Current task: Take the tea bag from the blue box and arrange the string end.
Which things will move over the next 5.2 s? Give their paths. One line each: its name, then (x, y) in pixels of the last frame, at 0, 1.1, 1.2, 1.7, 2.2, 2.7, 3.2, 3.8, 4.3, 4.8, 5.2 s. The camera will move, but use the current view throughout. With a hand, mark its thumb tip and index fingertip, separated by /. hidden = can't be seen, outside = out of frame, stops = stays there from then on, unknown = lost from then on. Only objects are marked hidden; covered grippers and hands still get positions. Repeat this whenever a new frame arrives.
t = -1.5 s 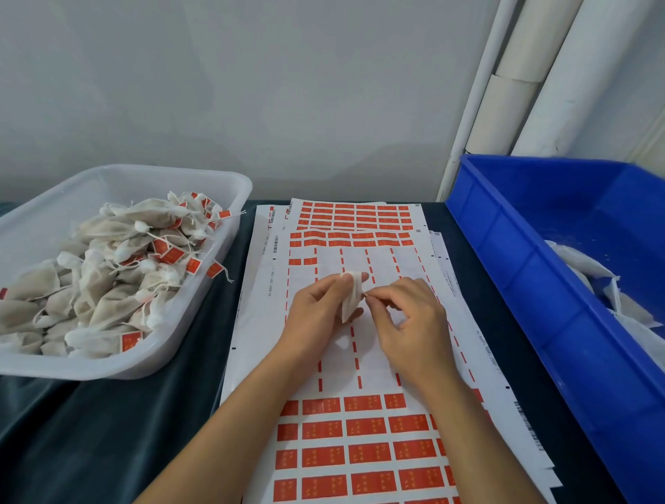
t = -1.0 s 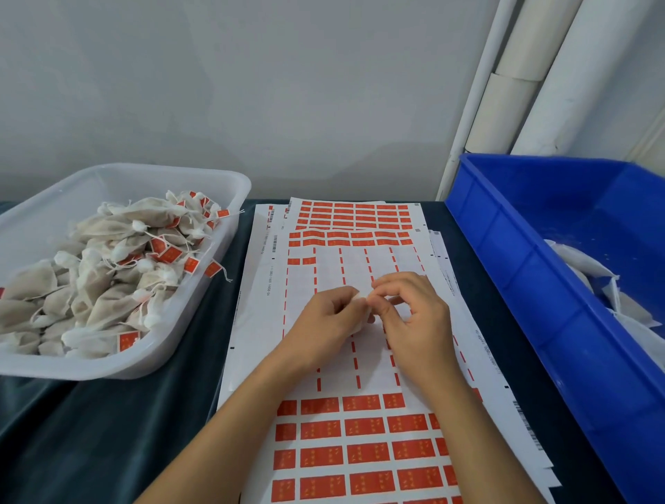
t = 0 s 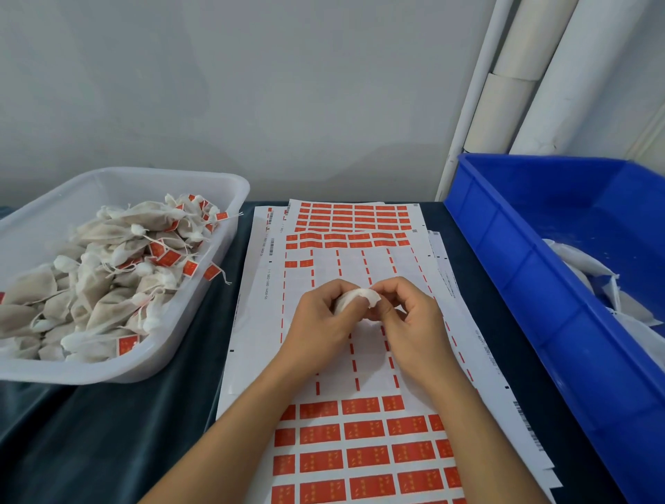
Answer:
white tea bag with string: (355, 300) (350, 301) (350, 300) (348, 296) (351, 301) (352, 300) (356, 307) (357, 302) (363, 311) (367, 314) (367, 316)
left hand: (370, 291)/(372, 298) (364, 293)/(371, 305) (365, 289)/(372, 305) (358, 286)/(371, 297) (366, 292)/(374, 306) (368, 292)/(369, 288) (373, 299)/(377, 302) (367, 296)/(374, 301) (374, 305)/(385, 313) (376, 309)/(389, 320) (378, 309)/(390, 318)
right hand: (371, 295)/(368, 290) (370, 295)/(370, 290) (370, 293)/(371, 289) (364, 304)/(367, 291) (364, 308)/(372, 301) (375, 296)/(381, 299) (396, 286)/(392, 283) (399, 280)/(386, 294) (416, 279)/(401, 285) (420, 282)/(404, 284) (417, 281)/(399, 285)

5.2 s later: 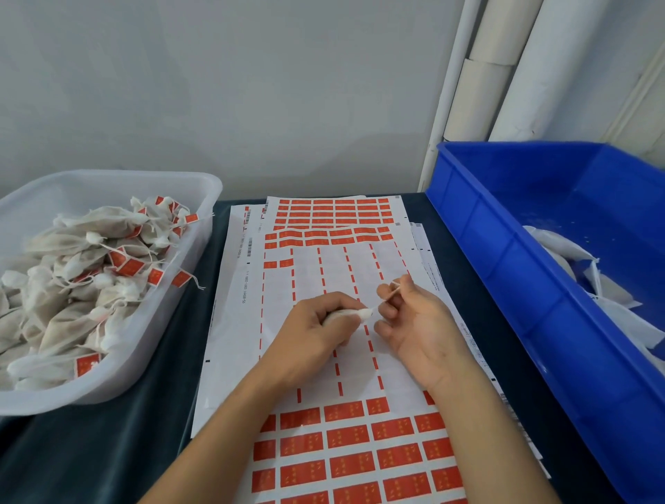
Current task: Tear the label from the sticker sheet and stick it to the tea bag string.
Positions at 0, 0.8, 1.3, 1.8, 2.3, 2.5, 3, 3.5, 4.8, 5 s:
white tea bag with string: (348, 316) (340, 346) (341, 348) (351, 357) (350, 356) (350, 355) (346, 358) (346, 357) hidden hidden
left hand: (359, 308)/(372, 317) (350, 300)/(365, 320) (345, 297)/(362, 310) (353, 304)/(370, 316) (350, 305)/(369, 316) (349, 305)/(368, 316) (348, 305)/(364, 318) (344, 307)/(359, 323) (347, 303)/(359, 313) (350, 300)/(362, 312)
right hand: (399, 276)/(380, 282) (391, 269)/(374, 289) (415, 383)/(453, 368) (411, 392)/(441, 386) (417, 385)/(443, 383) (415, 383)/(443, 385) (417, 375)/(446, 380) (421, 380)/(445, 384) (355, 410)/(388, 399) (361, 398)/(389, 385)

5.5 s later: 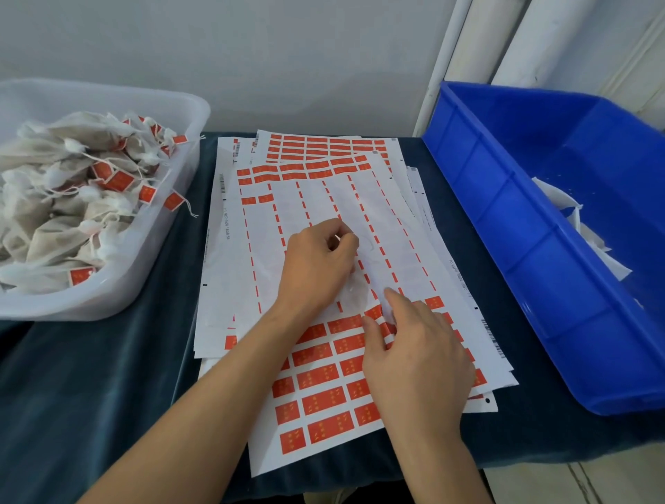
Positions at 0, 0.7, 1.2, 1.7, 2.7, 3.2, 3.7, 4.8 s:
white tea bag with string: hidden (351, 266) (342, 275) (342, 274) (316, 241) (319, 243) (311, 238) (332, 252)
red folding label: (364, 316) (370, 314) (366, 318) (361, 320) (341, 249) (343, 247) (361, 213) (354, 198)
partly used sheet of red stickers: (341, 277) (348, 277) (349, 279) (347, 281) (325, 215) (328, 215) stops
left hand: (348, 229)/(359, 240) (345, 224)/(358, 236) (340, 223)/(354, 235) (341, 222)/(355, 235) (299, 201)/(315, 205) (304, 201)/(322, 205) (298, 198)/(318, 205) (329, 199)/(345, 206)
right hand: (359, 324)/(384, 307) (371, 306)/(384, 288) (368, 318)/(376, 303) (370, 325)/(381, 308) (345, 248)/(357, 237) (349, 238)/(360, 230) (368, 205)/(374, 202) (366, 202)/(359, 195)

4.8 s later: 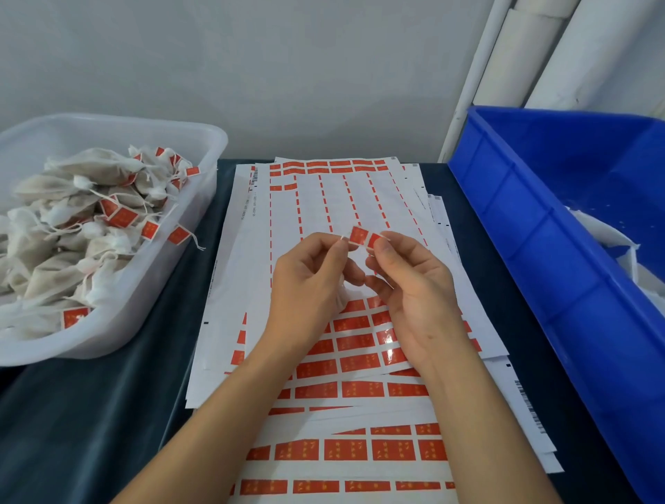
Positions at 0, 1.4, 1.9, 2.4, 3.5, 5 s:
white tea bag with string: (342, 296) hidden hidden (340, 312) hidden (322, 309)
red folding label: (366, 239) (362, 239) (364, 240) (358, 251) (362, 248) (363, 267)
left hand: (340, 237)/(357, 245) (354, 241)/(370, 249) (358, 242)/(374, 250) (347, 244)/(363, 266) (358, 244)/(371, 258) (360, 252)/(366, 260)
right hand: (380, 244)/(373, 233) (367, 246)/(362, 250) (367, 247)/(366, 249) (380, 239)/(356, 240) (369, 248)/(365, 252) (378, 240)/(373, 244)

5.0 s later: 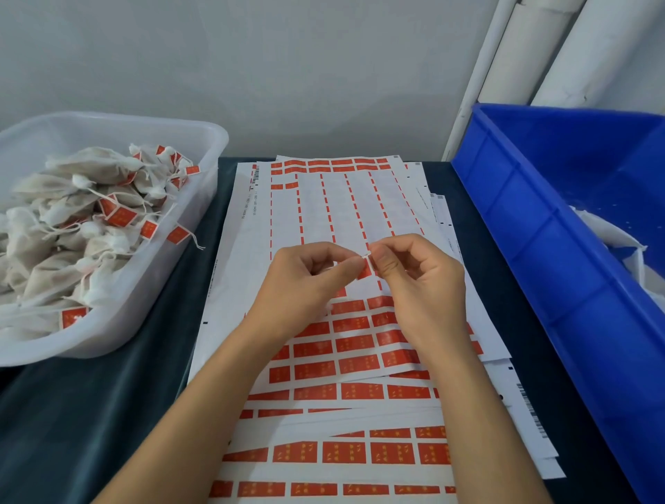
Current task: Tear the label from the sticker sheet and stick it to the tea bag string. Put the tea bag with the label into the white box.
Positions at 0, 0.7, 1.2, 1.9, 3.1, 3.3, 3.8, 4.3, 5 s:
white tea bag with string: (322, 311) (317, 315) (318, 318) (319, 311) (332, 270) (332, 271) (326, 277) (322, 291) (92, 134)
left hand: (361, 253)/(367, 261) (356, 257)/(362, 270) (356, 260)/(362, 271) (348, 249)/(355, 263) (350, 260)/(358, 269) (351, 260)/(358, 269) (348, 265)/(352, 270) (337, 269)/(332, 269) (92, 142)/(84, 138)
right hand: (380, 241)/(374, 245) (377, 242)/(374, 251) (377, 243)/(373, 251) (367, 257)/(365, 243) (366, 259)/(363, 268) (365, 258)/(362, 266) (364, 261)/(360, 268) (381, 246)/(378, 251) (141, 254)/(123, 201)

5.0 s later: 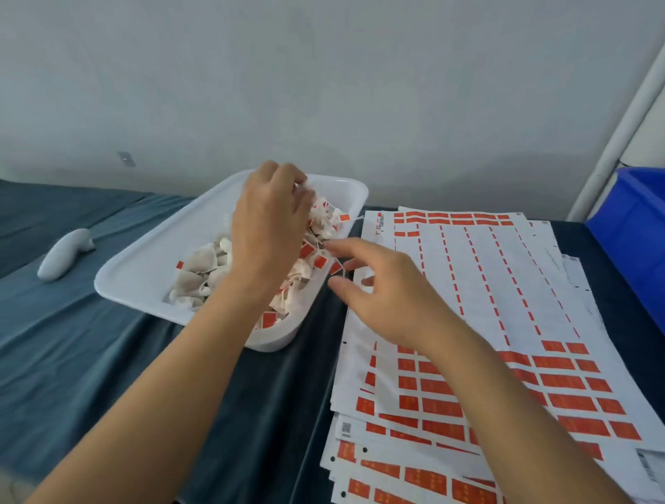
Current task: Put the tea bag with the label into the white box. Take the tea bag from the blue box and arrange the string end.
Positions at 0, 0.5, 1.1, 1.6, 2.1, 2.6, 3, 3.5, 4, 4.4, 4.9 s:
flat white tea bag: outside outside outside outside outside outside outside outside (544, 290) (473, 311) (480, 309)
left hand: (301, 199)/(296, 196) (294, 220)/(293, 204) (454, 287)/(455, 287) (477, 331)/(471, 313) (526, 365)/(522, 339) (525, 366)/(520, 340) (518, 363)/(519, 341) (517, 357)/(517, 343) (487, 305)/(476, 272) (442, 284)/(448, 284) (451, 284)/(454, 283)
right hand: (326, 280)/(320, 241) (330, 285)/(322, 250) (452, 336)/(453, 327) (512, 315)/(508, 301) outside outside outside outside (529, 270)/(516, 256) (475, 282)/(480, 269) (484, 292)/(503, 271)

